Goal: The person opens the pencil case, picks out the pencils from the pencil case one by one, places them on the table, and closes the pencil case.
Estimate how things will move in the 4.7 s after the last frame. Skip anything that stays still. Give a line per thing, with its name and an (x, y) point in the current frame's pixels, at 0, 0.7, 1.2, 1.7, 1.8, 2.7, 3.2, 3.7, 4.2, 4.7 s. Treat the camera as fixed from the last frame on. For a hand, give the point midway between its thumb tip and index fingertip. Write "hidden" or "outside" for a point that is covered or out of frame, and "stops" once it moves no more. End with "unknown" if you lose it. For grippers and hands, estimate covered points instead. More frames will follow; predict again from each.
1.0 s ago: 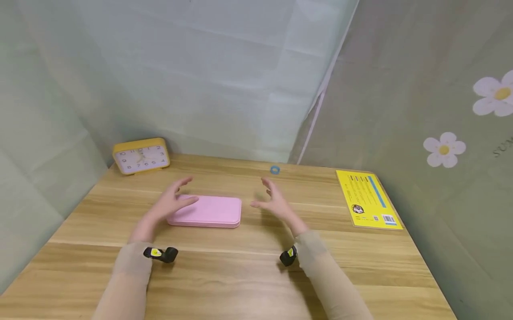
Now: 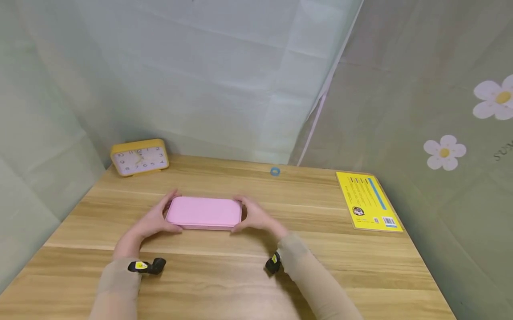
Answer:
pink pencil case: (204, 212) (203, 213) (203, 213) (203, 213) (203, 213) (205, 209) (206, 204) stops
right hand: (223, 214) (224, 215) (223, 214) (224, 211) (223, 211) (227, 190) (230, 176) (234, 178) (234, 183) (234, 185)

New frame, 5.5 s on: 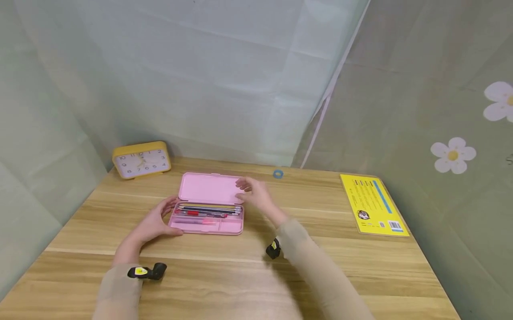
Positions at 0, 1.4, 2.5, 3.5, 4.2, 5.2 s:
yellow striped pencil: (209, 205) (209, 205) (208, 204) (220, 201) (269, 195) (287, 206)
right hand: (227, 189) (220, 207) (216, 209) (233, 199) (282, 196) (296, 207)

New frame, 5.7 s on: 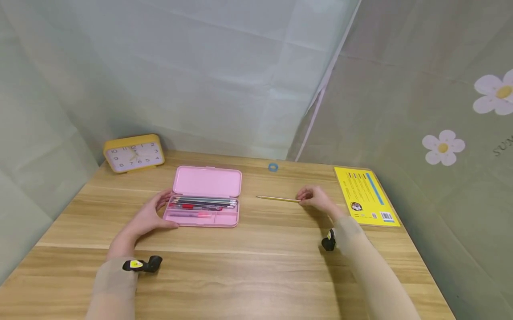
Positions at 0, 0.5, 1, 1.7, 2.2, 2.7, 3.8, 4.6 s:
right hand: (290, 201) (288, 200) (270, 186) (233, 182) (218, 197) (215, 204) stops

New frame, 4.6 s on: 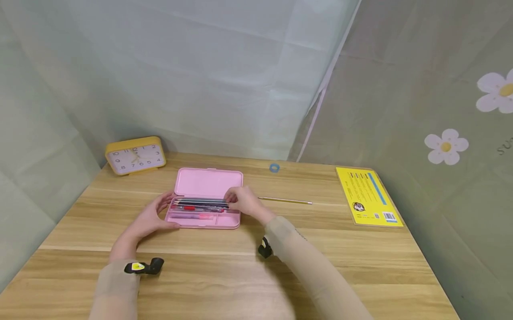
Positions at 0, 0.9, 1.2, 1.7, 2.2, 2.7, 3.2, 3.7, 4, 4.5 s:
dark striped pencil: (206, 204) (205, 204) (205, 204) (205, 203) (210, 197) (244, 185) (278, 192) (284, 198) stops
right hand: (217, 204) (219, 201) (219, 202) (219, 202) (227, 196) (259, 186) (288, 193) (295, 200) stops

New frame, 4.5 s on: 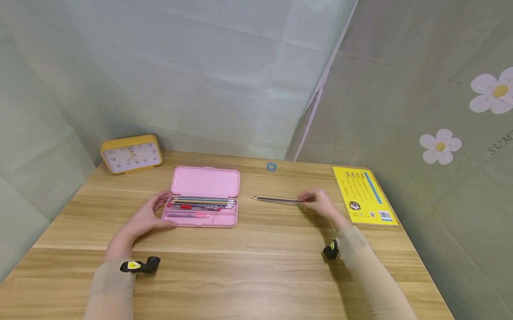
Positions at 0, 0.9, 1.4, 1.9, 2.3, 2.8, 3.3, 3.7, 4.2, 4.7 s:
right hand: (291, 202) (291, 205) (292, 204) (292, 203) (281, 195) (247, 184) (218, 195) (215, 202) stops

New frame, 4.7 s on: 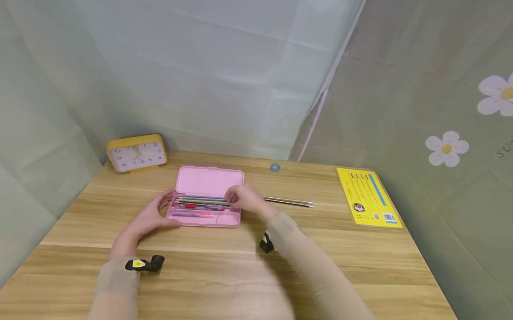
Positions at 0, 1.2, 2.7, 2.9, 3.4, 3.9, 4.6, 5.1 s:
yellow striped pencil: (207, 202) (206, 203) (253, 189) (269, 193) (285, 203) stops
right hand: (219, 204) (216, 205) (265, 191) (280, 196) (295, 206) stops

